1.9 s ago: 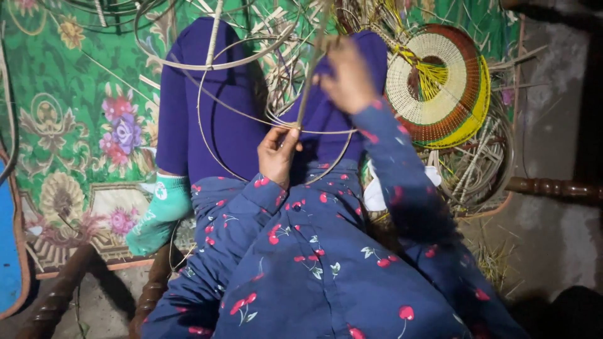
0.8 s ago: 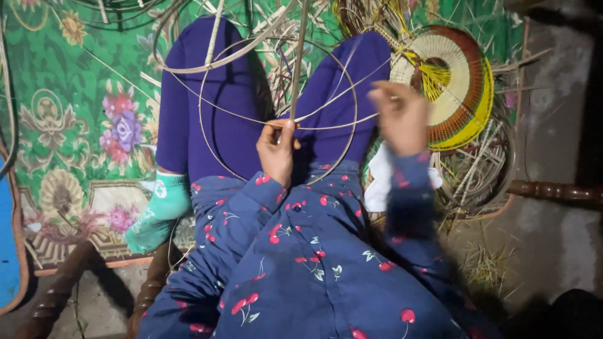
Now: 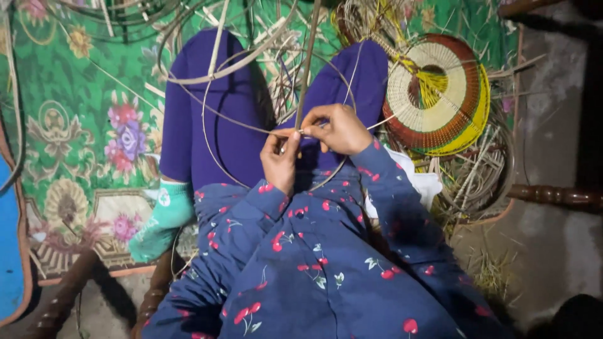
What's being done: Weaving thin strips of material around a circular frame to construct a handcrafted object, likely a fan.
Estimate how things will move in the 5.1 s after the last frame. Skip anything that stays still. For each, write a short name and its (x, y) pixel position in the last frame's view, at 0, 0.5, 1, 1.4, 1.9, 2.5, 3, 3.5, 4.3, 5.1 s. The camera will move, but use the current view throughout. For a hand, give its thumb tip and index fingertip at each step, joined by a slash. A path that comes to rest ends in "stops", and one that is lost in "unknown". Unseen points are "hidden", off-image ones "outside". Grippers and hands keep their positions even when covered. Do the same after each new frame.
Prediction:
thin pale binding strip: (352, 80) (340, 65) (290, 112) (362, 91) (351, 99) (291, 119) (312, 110) (342, 105) (296, 113) (349, 95)
left hand: (295, 134)/(292, 132) (293, 137)/(296, 135) (297, 135)/(293, 130) (294, 129)/(296, 130) (296, 132)/(297, 132) (303, 136)/(305, 130) (290, 126)/(291, 124) (294, 121)/(294, 123) (302, 130)/(304, 125) (297, 123)/(300, 121)
right hand: (309, 132)/(305, 128) (301, 119)/(293, 119) (300, 117)/(307, 124) (453, 57)/(448, 47) (308, 126)/(305, 116) (285, 109)/(282, 107) (351, 101)/(345, 97) (333, 130)/(338, 126) (299, 100)/(296, 93) (466, 58)/(466, 52)

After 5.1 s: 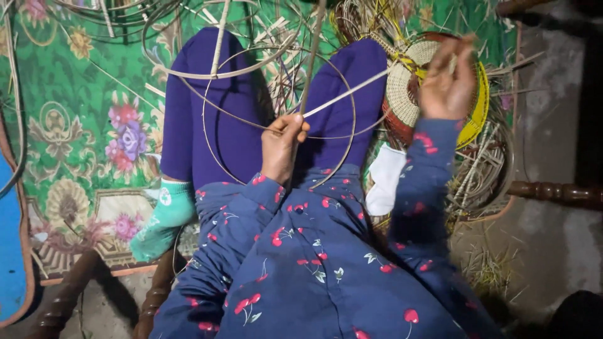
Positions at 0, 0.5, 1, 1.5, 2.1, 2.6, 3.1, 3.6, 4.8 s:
cane fan frame with central stick and hoops: (302, 113) (296, 111) (317, 119) (293, 106) (301, 112) (315, 120) (294, 115) (297, 116) (300, 114)
thin pale binding strip: (351, 91) (363, 79) (301, 113) (311, 101) (363, 98) (303, 104) (307, 98) (337, 83) (330, 93)
left hand: (299, 119)/(301, 117) (295, 115)/(295, 114) (309, 127)/(311, 125) (294, 116)/(296, 117) (302, 115)/(300, 119) (310, 124)/(315, 118) (294, 115)/(296, 109) (298, 110)/(298, 108) (296, 117)/(297, 108)
right hand: (467, 52)/(468, 46) (306, 110)/(301, 107) (295, 100)/(293, 95) (347, 113)/(341, 97) (312, 110)/(309, 100) (301, 88)/(299, 85) (316, 94)/(311, 88) (325, 116)/(325, 106) (371, 82)/(371, 75)

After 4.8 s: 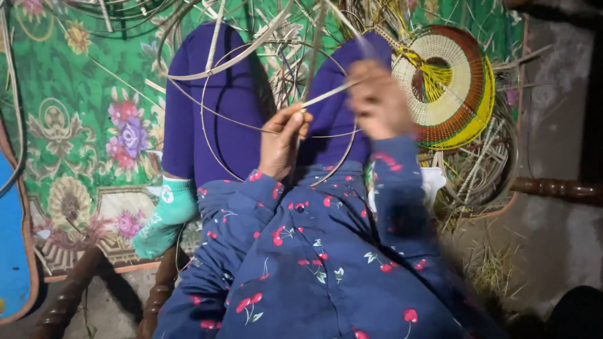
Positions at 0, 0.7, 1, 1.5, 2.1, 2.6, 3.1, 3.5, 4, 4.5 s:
cane fan frame with central stick and hoops: (301, 113) (295, 115) (311, 106) (308, 109) (319, 115) (287, 108) (287, 109) (278, 113) (286, 111) (292, 113)
thin pale binding strip: (332, 92) (349, 85) (372, 81) (375, 73) (294, 89) (248, 72) (333, 69) (323, 65) (350, 58) (308, 71)
left hand: (298, 116)/(298, 107) (295, 111)/(295, 106) (293, 139)/(290, 133) (306, 109)/(309, 111) (317, 109)/(316, 107) (284, 102)/(285, 98) (283, 94)/(285, 94) (274, 91)/(277, 93) (286, 96)/(288, 98) (294, 99)/(292, 97)
right hand: (373, 81)/(373, 74) (299, 100)/(302, 94) (315, 95)/(318, 90) (322, 89)/(323, 83) (292, 66)/(290, 60) (299, 84)/(292, 71) (405, 43)/(400, 35) (343, 98)/(336, 97) (301, 88)/(298, 82) (313, 62)/(307, 47)

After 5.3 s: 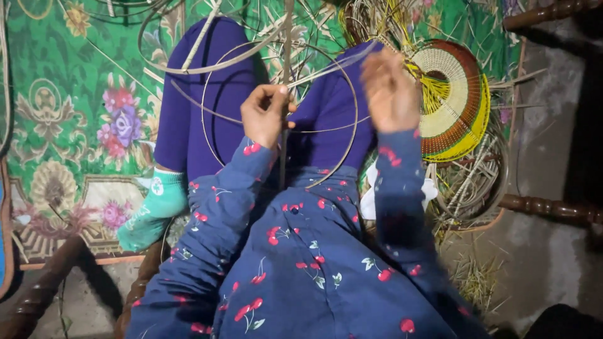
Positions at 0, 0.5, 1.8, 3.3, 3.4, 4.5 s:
cane fan frame with central stick and hoops: (285, 111) (289, 111) (304, 113) (296, 109) stops
thin pale binding strip: (330, 70) (365, 68) (350, 106) (315, 129) (314, 130) (311, 137)
left hand: (284, 89)/(284, 92) (289, 93)/(290, 96) (305, 97)/(304, 95) (292, 82)/(291, 89) (291, 82)/(290, 89) (289, 73)/(297, 77)
right hand: (391, 64)/(383, 52) (303, 91)/(299, 87) (379, 78)/(381, 60) (307, 62)/(310, 82) (307, 62)/(309, 81) (311, 69)/(309, 87)

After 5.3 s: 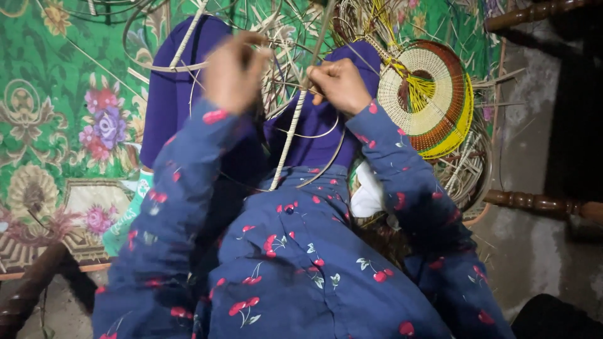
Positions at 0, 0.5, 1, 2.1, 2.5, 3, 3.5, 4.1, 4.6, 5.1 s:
cane fan frame with central stick and hoops: (298, 111) (297, 111) (288, 110) (286, 110) (294, 109) (294, 110) (294, 109) (290, 102) (290, 95) (297, 100)
thin pale binding strip: (311, 137) (273, 129) (306, 137) (300, 136) (307, 130) (310, 133) (310, 133) (310, 132) (316, 126) (329, 155)
left hand: (264, 55)/(260, 47) (205, 87)/(186, 79) (262, 84)/(274, 63) (267, 85)/(273, 81) (268, 92)/(277, 78) (272, 87)/(277, 79) (282, 86)/(285, 79) (289, 80)/(277, 77) (296, 79)/(292, 79) (308, 100)/(313, 103)
right hand: (308, 72)/(305, 85) (305, 73)/(304, 89) (293, 76)/(291, 90) (291, 75)/(288, 85) (305, 70)/(300, 80) (303, 74)/(300, 86) (303, 72)/(300, 84) (299, 70)/(299, 89) (297, 72)/(300, 88) (298, 91)/(302, 90)

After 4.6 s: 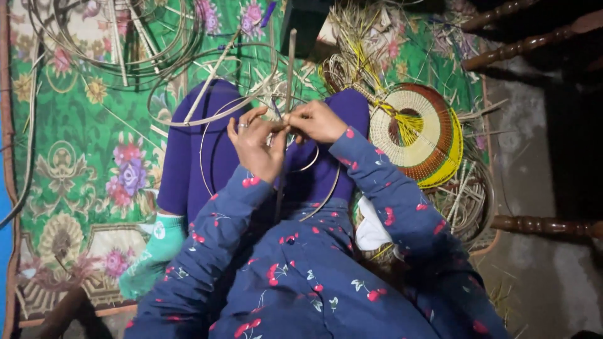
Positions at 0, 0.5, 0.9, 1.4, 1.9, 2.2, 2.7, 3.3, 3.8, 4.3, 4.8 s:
cane fan frame with central stick and hoops: (285, 141) (291, 145) (284, 149) (281, 148) (279, 151) (280, 150) (280, 153) (298, 157) (289, 155) (294, 156) (295, 158)
thin pale binding strip: (309, 165) (323, 189) (317, 178) (314, 179) (313, 182) (318, 175) (318, 166) (310, 155) (309, 188) (327, 170) (329, 174)
left hand: (288, 128)/(284, 128) (298, 144)/(303, 146) (276, 133)/(273, 128) (282, 135)/(274, 131) (278, 133)/(269, 127) (281, 131)/(279, 132) (283, 142)/(284, 138) (299, 152)/(298, 151) (287, 156)/(287, 155) (296, 149)/(294, 148) (297, 154)/(294, 154)
right hand: (289, 122)/(292, 135) (291, 138)/(294, 137) (292, 144)/(292, 138) (287, 141)/(289, 131) (287, 135)/(289, 132) (291, 136)/(286, 119) (301, 137)/(287, 131) (301, 139)/(294, 124) (313, 138)/(305, 132) (341, 98)/(342, 90) (306, 140)/(319, 158)

